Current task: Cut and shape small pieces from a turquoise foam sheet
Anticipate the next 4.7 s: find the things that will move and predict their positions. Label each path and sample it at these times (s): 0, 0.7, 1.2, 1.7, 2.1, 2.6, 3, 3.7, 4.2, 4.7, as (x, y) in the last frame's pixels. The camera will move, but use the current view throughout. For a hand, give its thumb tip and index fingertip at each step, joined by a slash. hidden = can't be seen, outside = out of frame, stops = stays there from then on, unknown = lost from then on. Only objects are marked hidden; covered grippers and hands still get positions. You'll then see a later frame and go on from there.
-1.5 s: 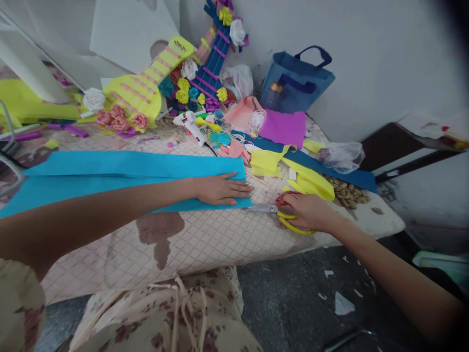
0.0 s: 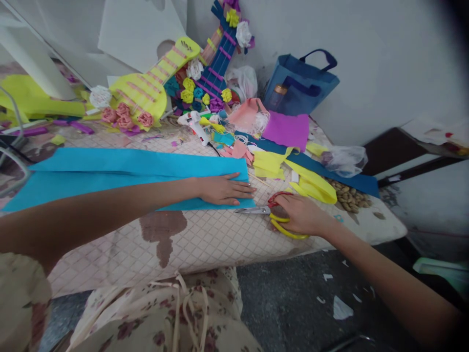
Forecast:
scissors with yellow and red handles: (274, 213) (275, 213) (270, 213) (268, 213) (265, 214) (264, 213) (261, 214) (258, 213) (257, 214) (252, 213)
left hand: (239, 205)/(257, 199) (239, 205)/(257, 200) (239, 205)/(256, 200) (239, 204)/(256, 200) (239, 204)/(256, 199) (239, 204)/(256, 200) (239, 204)/(255, 200) (224, 200)/(241, 195) stops
right hand: (275, 221)/(276, 208) (275, 220)/(277, 208) (273, 219)/(275, 208) (268, 221)/(271, 208) (269, 220)/(270, 208) (264, 220)/(267, 207) (266, 220)/(267, 208) (260, 221)/(261, 207) (260, 221)/(260, 208) (254, 220)/(255, 206)

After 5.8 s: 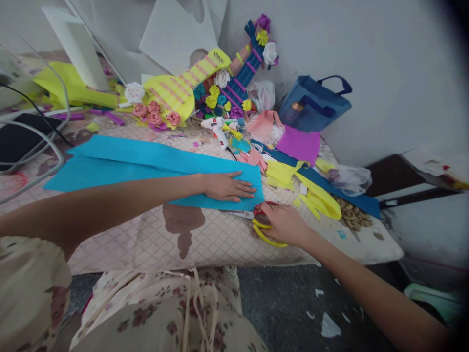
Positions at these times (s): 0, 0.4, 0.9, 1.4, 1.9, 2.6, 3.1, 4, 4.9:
turquoise foam sheet: (161, 172) (161, 172) (161, 172) (161, 172) (161, 172) (161, 172) (161, 173) (175, 176) (176, 173)
scissors with yellow and red handles: (258, 218) (258, 217) (253, 218) (250, 217) (247, 217) (242, 215) (243, 217) (254, 218) (251, 216)
right hand: (258, 227)/(262, 213) (256, 226)/(260, 211) (253, 226)/(256, 213) (249, 225)/(253, 211) (247, 226)/(251, 213) (241, 225)/(247, 212) (243, 225)/(249, 212) (254, 224)/(256, 212) (251, 224)/(255, 212)

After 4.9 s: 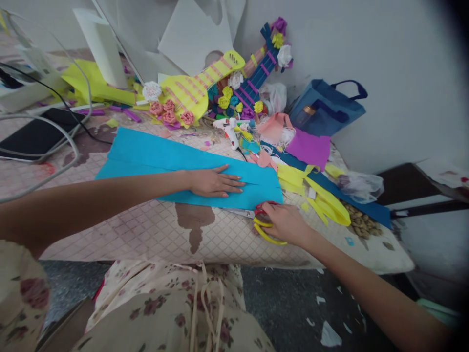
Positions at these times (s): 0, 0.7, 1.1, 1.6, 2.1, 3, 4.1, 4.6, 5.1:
turquoise foam sheet: (189, 171) (188, 169) (187, 169) (187, 169) (186, 168) (186, 169) (183, 170) (179, 171) (179, 171)
scissors with yellow and red handles: (259, 217) (253, 216) (254, 216) (248, 214) (247, 213) (240, 213) (276, 192) (264, 189) (264, 189)
left hand: (227, 198)/(243, 194) (227, 198)/(243, 194) (228, 198)/(245, 195) (228, 198)/(244, 195) (228, 198)/(245, 195) (227, 198)/(244, 195) (232, 168)/(234, 174) (233, 179)/(226, 182) (229, 187)/(221, 188)
right hand: (259, 225)/(263, 213) (251, 226)/(256, 209) (251, 226)/(256, 210) (246, 224)/(251, 209) (246, 222)/(249, 207) (238, 222)/(244, 207) (272, 200)/(280, 192) (240, 181)/(234, 180) (229, 186)/(228, 192)

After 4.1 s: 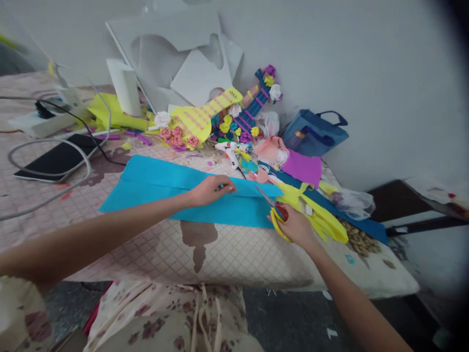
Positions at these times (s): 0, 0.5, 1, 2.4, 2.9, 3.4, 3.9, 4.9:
scissors with yellow and red handles: (275, 209) (264, 209) (264, 209) (264, 209) (264, 209) (264, 209) (266, 208) (276, 201)
left hand: (235, 189)/(236, 193) (237, 199)/(230, 201) (233, 207)/(226, 207) (314, 334)/(303, 305) (301, 334)/(295, 292) outside/(306, 317) (219, 232)/(227, 232) (197, 193)/(203, 188)
right hand: (272, 217)/(279, 209) (243, 201)/(237, 200) (233, 205)/(232, 211) (238, 122)/(239, 126) (240, 112)/(236, 120) (233, 122)/(232, 129) (262, 201)/(265, 200) (277, 210)/(282, 210)

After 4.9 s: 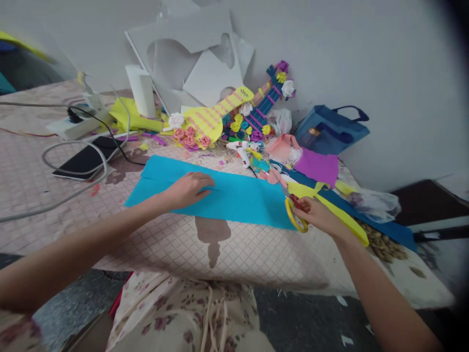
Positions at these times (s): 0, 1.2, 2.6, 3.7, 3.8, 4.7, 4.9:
turquoise foam sheet: (213, 195) (219, 186) (219, 188) stops
scissors with yellow and red handles: (291, 200) (274, 187) (282, 226) (277, 235) stops
left hand: (211, 191)/(216, 186) (225, 172)/(227, 169) (233, 208)/(233, 205) (239, 218)/(236, 215) (237, 218)/(235, 215) (231, 203)/(232, 194) (231, 198)/(229, 197)
right hand: (291, 210)/(297, 210) (264, 196)/(269, 193) (278, 237)/(279, 220) (275, 243)/(278, 229) (276, 243)/(279, 230) (273, 245)/(276, 231) (273, 244)/(275, 231)

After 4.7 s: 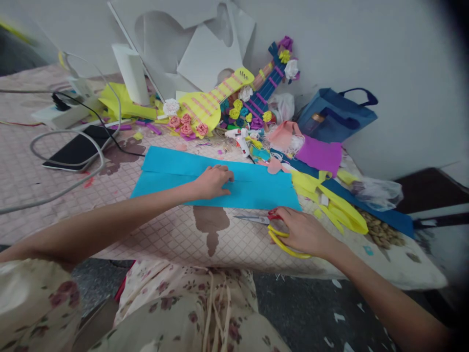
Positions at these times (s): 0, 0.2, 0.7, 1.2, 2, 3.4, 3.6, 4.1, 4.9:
scissors with yellow and red handles: (273, 224) (273, 224) (271, 223) (266, 219) (250, 212) (249, 212) (250, 212) (247, 212) (244, 213)
left hand: (229, 193)/(230, 184) (229, 187)/(227, 187) (233, 185)/(224, 182) (232, 182)/(221, 177) (217, 194)/(231, 198) (211, 200)/(229, 197) stops
right hand: (271, 233)/(275, 220) (271, 232)/(274, 220) (271, 233)/(272, 220) (265, 226)/(267, 214) (249, 220)/(251, 206) (248, 219)/(252, 206) (250, 219)/(253, 207) (245, 222)/(250, 206) (242, 221)/(247, 208)

